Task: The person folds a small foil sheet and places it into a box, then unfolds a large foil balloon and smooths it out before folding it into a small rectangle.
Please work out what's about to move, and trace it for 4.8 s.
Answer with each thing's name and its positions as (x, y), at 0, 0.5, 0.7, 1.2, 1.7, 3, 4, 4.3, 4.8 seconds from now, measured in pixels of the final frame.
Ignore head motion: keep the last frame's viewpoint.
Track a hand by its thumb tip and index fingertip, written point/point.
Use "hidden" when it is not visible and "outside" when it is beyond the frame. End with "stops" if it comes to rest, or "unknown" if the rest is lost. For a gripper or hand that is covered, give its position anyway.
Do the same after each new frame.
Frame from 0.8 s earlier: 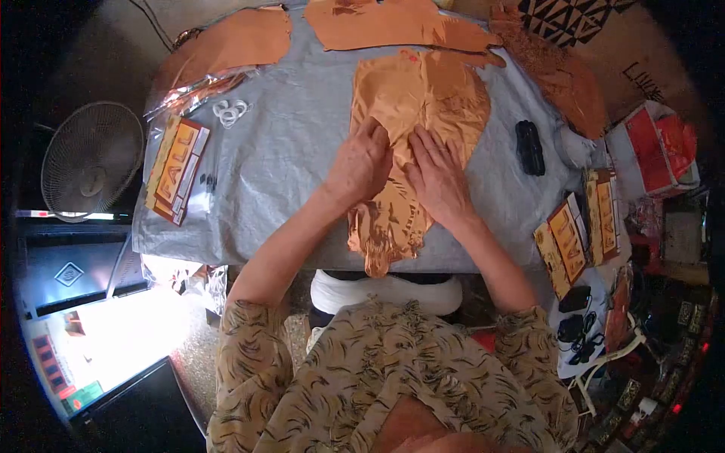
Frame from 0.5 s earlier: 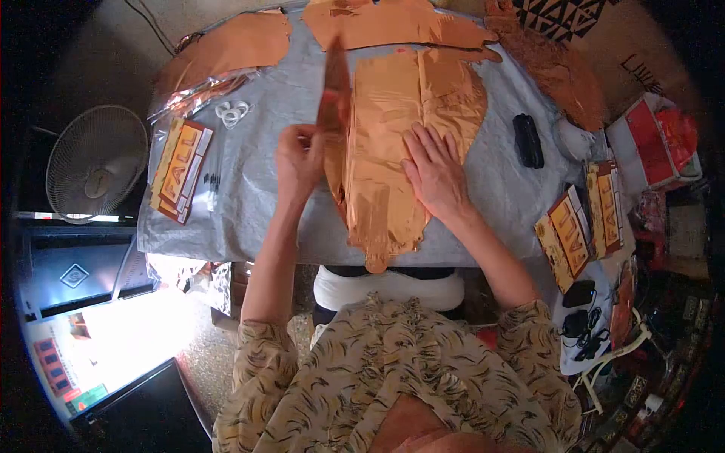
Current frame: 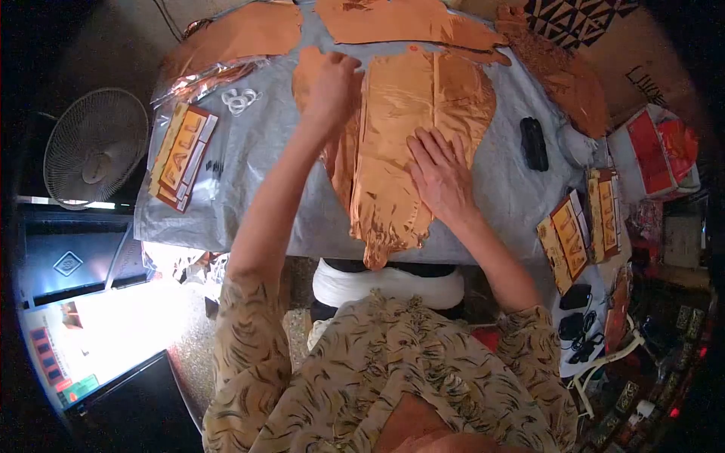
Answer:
large copper foil balloon: (394, 145) (394, 144) (393, 142) (396, 146) (396, 144) (403, 147) (402, 162) (403, 152) (400, 150)
left hand: (360, 70)/(357, 62) (387, 71)/(361, 67) (391, 67)/(371, 66) (386, 59)/(376, 57) (358, 65)/(353, 62) (380, 83)/(367, 71) (459, 89)/(453, 81) (428, 84)/(423, 78) (386, 84)/(372, 75)
right hand: (414, 164)/(413, 139) (416, 164)/(415, 138) (415, 165)/(414, 139) (418, 165)/(417, 140) (427, 163)/(431, 140) (448, 176)/(456, 155) (447, 175)/(454, 153) (448, 175)/(456, 154) (416, 185)/(417, 156)

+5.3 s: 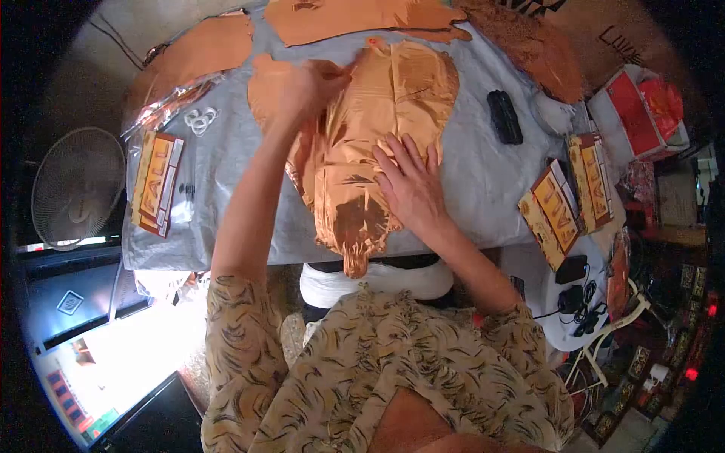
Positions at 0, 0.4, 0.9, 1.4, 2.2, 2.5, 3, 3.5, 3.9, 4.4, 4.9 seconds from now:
large copper foil balloon: (362, 145) (359, 148) (363, 139) (369, 143) (359, 143) (352, 143) (343, 145) (337, 147) (336, 149) stops
left hand: (352, 79)/(335, 73) (379, 111)/(374, 104) (350, 79)/(329, 90) (340, 82)/(328, 85) (324, 79)/(313, 79) (321, 88)/(310, 83) (318, 139)/(315, 123) (314, 135)/(312, 120) (320, 139)/(314, 123) (318, 137)/(314, 123) (285, 139)/(262, 139)
right hand: (381, 178)/(378, 148) (379, 179)/(378, 152) (415, 169)/(420, 142) (443, 166)/(442, 148) (388, 166)/(381, 143) (372, 162)/(367, 140) (355, 166)/(354, 143) (339, 172)/(340, 150) (341, 175)/(340, 149) (349, 158)/(349, 133) (348, 157)/(348, 132)

